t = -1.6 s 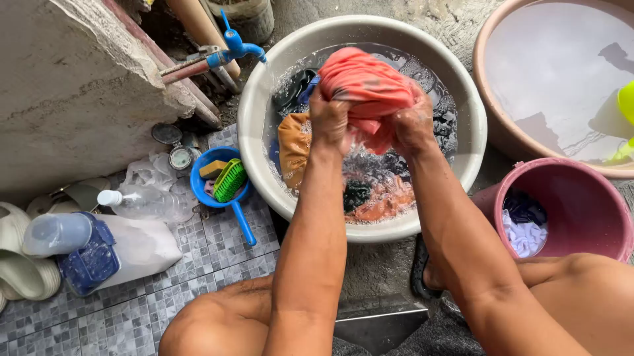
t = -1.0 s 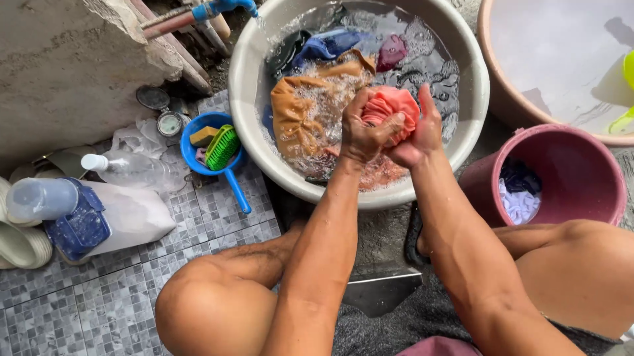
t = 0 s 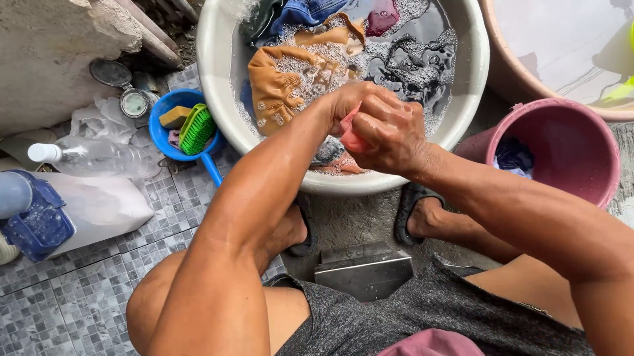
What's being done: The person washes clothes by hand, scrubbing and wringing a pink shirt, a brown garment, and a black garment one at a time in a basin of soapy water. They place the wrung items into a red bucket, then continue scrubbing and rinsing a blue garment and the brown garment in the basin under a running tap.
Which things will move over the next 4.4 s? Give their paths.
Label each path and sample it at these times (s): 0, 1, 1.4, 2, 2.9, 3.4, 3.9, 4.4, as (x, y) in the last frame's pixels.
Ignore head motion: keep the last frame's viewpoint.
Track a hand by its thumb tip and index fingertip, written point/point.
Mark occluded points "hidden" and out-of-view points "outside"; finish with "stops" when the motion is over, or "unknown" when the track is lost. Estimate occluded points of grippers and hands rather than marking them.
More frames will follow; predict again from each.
coral pink shirt: (353, 129) (362, 115) (397, 115) (476, 145) (520, 169) (506, 164) stops
left hand: (385, 118)/(391, 112) (368, 69)/(374, 80) (406, 71)/(414, 85) (502, 103)/(509, 124) (539, 179)/(532, 172) (484, 129)/(479, 130) (383, 103)/(382, 108) (341, 102)/(338, 106)
right hand: (346, 130)/(360, 128) (361, 137)/(381, 116) (397, 138)/(421, 121) (496, 162)/(527, 156) (551, 190)/(573, 182) (488, 141)/(501, 125) (389, 108)/(393, 94) (344, 107)/(349, 95)

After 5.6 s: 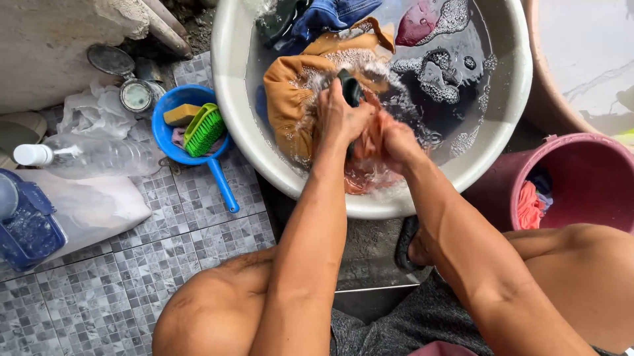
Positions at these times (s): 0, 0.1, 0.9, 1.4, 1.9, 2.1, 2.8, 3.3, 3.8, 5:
rust orange-brown garment: (369, 143) (374, 135) (398, 110) (375, 148) (386, 129) (391, 128) (380, 145) (443, 92) (376, 133) (376, 108)
left hand: (366, 106)/(334, 76) (357, 128)/(335, 101) (372, 104)/(385, 105) (376, 131)/(353, 126) (366, 102)/(383, 101) (376, 105)/(372, 102) (366, 115)/(345, 114) (438, 70)/(447, 71) (360, 105)/(353, 124) (362, 89)/(369, 72)
right hand: (381, 115)/(371, 119) (394, 107)/(392, 101) (396, 110)/(390, 103) (380, 169)/(383, 142) (380, 122)/(382, 109) (382, 108)/(389, 102) (387, 110)/(380, 106) (466, 70)/(447, 47) (388, 137)/(391, 116) (385, 94)/(401, 94)

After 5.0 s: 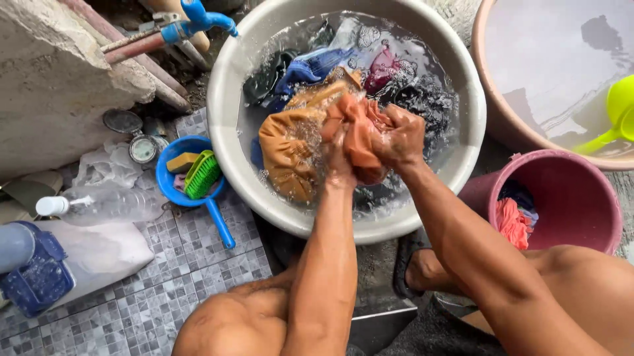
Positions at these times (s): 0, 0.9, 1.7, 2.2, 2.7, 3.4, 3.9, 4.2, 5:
rust orange-brown garment: (359, 133) (343, 127) (366, 141) (344, 127) (356, 138) (362, 168) (357, 118) (352, 138) (351, 133)
left hand: (342, 118)/(349, 102) (335, 115)/(333, 117) (357, 155)/(349, 148) (322, 105)/(334, 97) (343, 126)/(320, 123) (338, 150)/(327, 145) (340, 107)/(347, 113) (329, 132)/(321, 131) (311, 119)/(346, 113)
right hand: (362, 121)/(377, 120) (358, 130)/(363, 124) (350, 179)/(352, 149) (366, 123)/(355, 112) (382, 124)/(391, 119) (358, 158)/(357, 160) (352, 103)/(358, 102) (366, 141)/(365, 137) (362, 117)/(343, 104)

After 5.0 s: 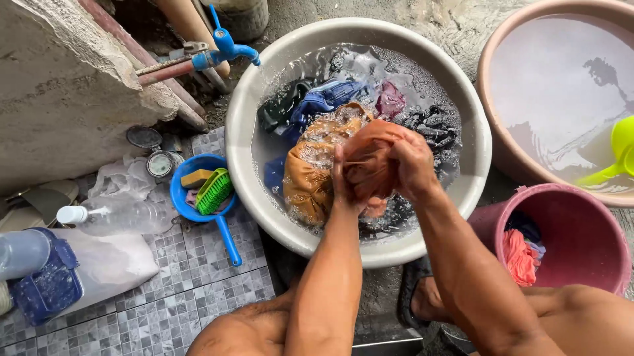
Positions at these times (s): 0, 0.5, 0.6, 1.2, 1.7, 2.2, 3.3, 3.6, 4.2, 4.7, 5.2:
rust orange-brown garment: (372, 161) (370, 141) (360, 160) (362, 169) (367, 116) (369, 160) (388, 136) (390, 119) (382, 139) (357, 162) (363, 164)
left hand: (334, 146)/(366, 142) (343, 138)/(349, 131) (341, 147)/(344, 141) (337, 160)/(338, 161) (344, 118)/(338, 122) (363, 188)/(359, 183) (354, 113)/(346, 118) (338, 110)/(367, 104) (371, 127)/(371, 140) (365, 127)/(382, 138) (373, 141)/(380, 151)
right hand: (385, 147)/(367, 134) (385, 129)/(380, 116) (361, 167)/(352, 141) (359, 161)/(355, 162) (373, 108)/(382, 108) (376, 195)/(368, 174) (396, 103)/(410, 108) (401, 95)/(417, 109) (394, 112)/(387, 113) (352, 159)/(364, 167) (347, 177)/(365, 177)

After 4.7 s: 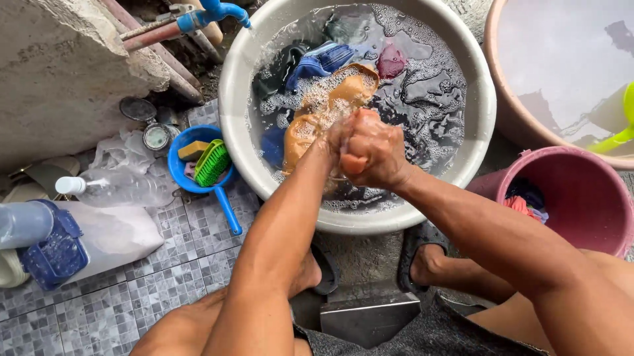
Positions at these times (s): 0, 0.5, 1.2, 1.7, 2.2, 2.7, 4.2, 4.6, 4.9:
rust orange-brown garment: (355, 150) (360, 153) (367, 149) (403, 119) (463, 138) (539, 176) (519, 183) stops
left hand: (363, 111)/(383, 124) (372, 127)/(381, 138) (395, 136)/(395, 138) (375, 85)/(386, 96) (444, 110)/(471, 118) (531, 143)/(555, 158) (451, 123)/(447, 125) (377, 123)/(374, 127) (356, 124)/(356, 118)
right hand: (348, 149)/(361, 157) (342, 169)/(361, 168) (345, 178)/(357, 170) (408, 117)/(427, 123) (473, 146)/(501, 146) (565, 181)/(608, 185) (460, 146)/(480, 126) (380, 136)/(387, 117) (364, 133)/(371, 114)

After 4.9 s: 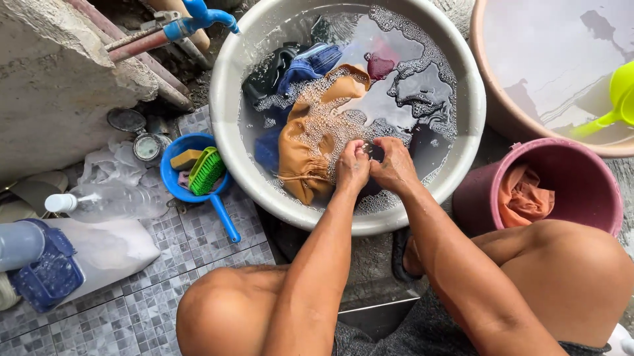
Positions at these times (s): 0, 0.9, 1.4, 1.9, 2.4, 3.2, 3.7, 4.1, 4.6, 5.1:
maroon garment: (381, 61) (381, 61) (381, 61) (381, 61) (383, 134) (373, 155) (373, 154) (374, 173) (363, 141) (351, 142)
black garment: (418, 109) (386, 125) (382, 133) (340, 155) stops
left hand: (362, 149)/(361, 142) (380, 145)/(368, 133) (373, 166)/(367, 168) (367, 145)/(361, 140) (370, 134)/(364, 132) (367, 171)/(359, 157) (346, 134)/(338, 134) (360, 132)/(353, 147) (364, 117)/(360, 133) (343, 135)/(354, 150)
right hand: (372, 159)/(378, 139) (377, 172)/(380, 164) (393, 130)/(406, 105) (379, 153)/(378, 152) (364, 162)/(369, 158) (369, 172)/(375, 156) (373, 146)/(364, 142) (379, 153)/(384, 137) (371, 143)/(374, 139) (359, 152)/(386, 111)

